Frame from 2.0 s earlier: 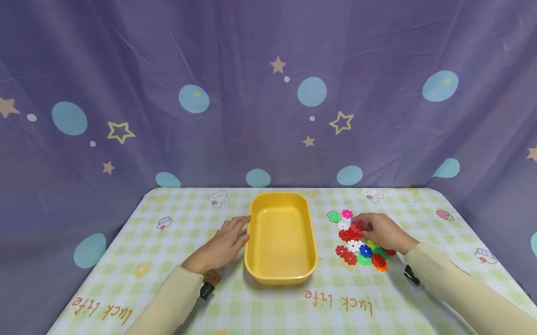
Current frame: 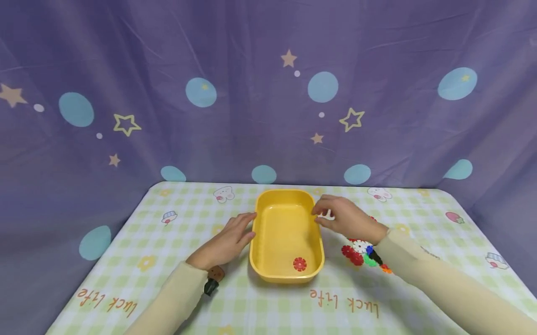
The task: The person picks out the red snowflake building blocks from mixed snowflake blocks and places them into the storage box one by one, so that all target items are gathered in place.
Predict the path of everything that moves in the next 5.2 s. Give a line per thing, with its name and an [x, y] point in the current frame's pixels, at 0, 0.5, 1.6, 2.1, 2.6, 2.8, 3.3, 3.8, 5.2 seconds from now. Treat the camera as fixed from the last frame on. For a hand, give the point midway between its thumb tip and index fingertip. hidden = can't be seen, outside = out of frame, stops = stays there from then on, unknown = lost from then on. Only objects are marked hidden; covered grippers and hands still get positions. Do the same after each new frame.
red snowflake block: [359, 232] [359, 232] [359, 229] [322, 226] [299, 247] stops
red snowflake block: [373, 220] [373, 220] [373, 220] [373, 220] [373, 220] [373, 220] [374, 220] [375, 219] [299, 224]
right hand: [308, 221] [350, 231] [349, 231] [314, 228] [289, 244] [290, 242] [344, 205] [367, 222] [292, 227]

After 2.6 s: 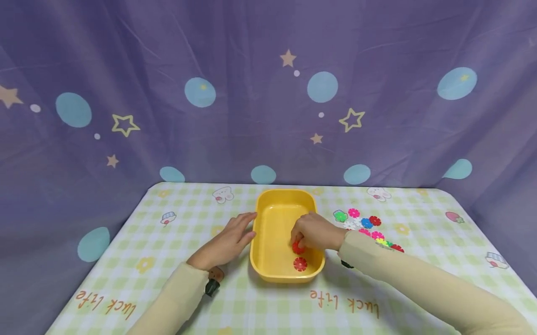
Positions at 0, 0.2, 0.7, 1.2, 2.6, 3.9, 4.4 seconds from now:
red snowflake block: [375, 221] [375, 221] [375, 220] [375, 219] [299, 225] [297, 233] [297, 233]
right hand: [289, 245] [290, 243] [344, 205] [367, 222] [292, 228] [338, 237] [339, 236]

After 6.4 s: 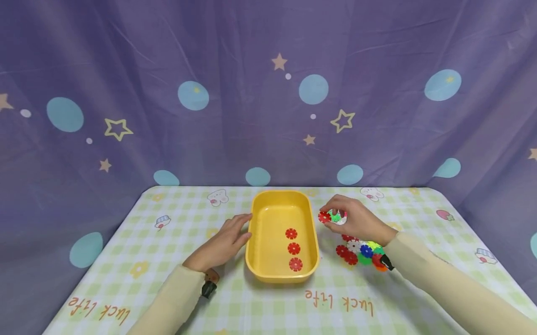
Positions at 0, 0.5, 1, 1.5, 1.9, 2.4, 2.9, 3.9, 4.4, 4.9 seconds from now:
red snowflake block: [324, 217] [294, 215] [289, 219] stops
right hand: [315, 220] [287, 217] [280, 222] [282, 222] [292, 204] [339, 252] [343, 260] [336, 265] [338, 264] [336, 268]

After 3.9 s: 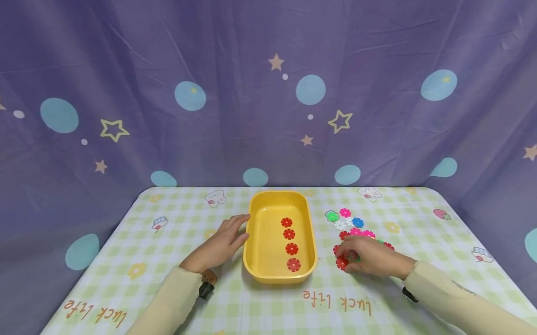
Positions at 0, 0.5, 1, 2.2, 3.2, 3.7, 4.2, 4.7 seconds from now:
red snowflake block: [342, 262] [343, 263] [347, 263] [283, 211] stops
red snowflake block: hidden hidden hidden hidden hidden [355, 243] [350, 237] [319, 236]
right hand: [334, 265] [336, 264] [334, 269] [273, 211] [282, 201] [344, 238] [343, 239] [311, 238]

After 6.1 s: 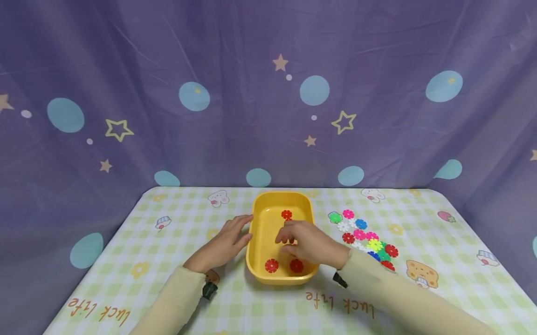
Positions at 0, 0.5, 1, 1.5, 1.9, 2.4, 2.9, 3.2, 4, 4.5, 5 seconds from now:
red snowflake block: [341, 252] [341, 252] [343, 252] [345, 252] [336, 238] [287, 242] [273, 248] stops
right hand: [273, 249] [334, 254] [334, 257] [335, 257] [327, 242] [280, 247] [264, 251] [265, 254] [323, 222] [340, 240] [338, 241]

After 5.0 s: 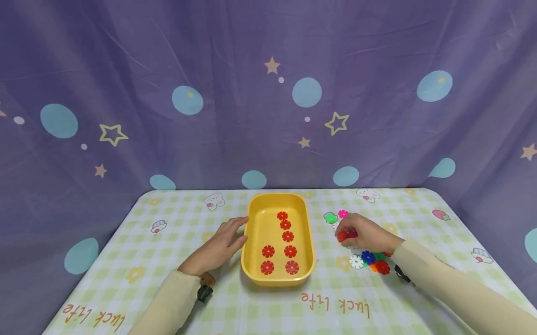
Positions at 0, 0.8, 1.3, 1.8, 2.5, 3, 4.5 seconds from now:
red snowflake block: [344, 237] [347, 241] [335, 230] [286, 235] [265, 238] stops
right hand: [333, 242] [337, 246] [326, 235] [279, 238] [257, 242] [265, 231] [370, 265]

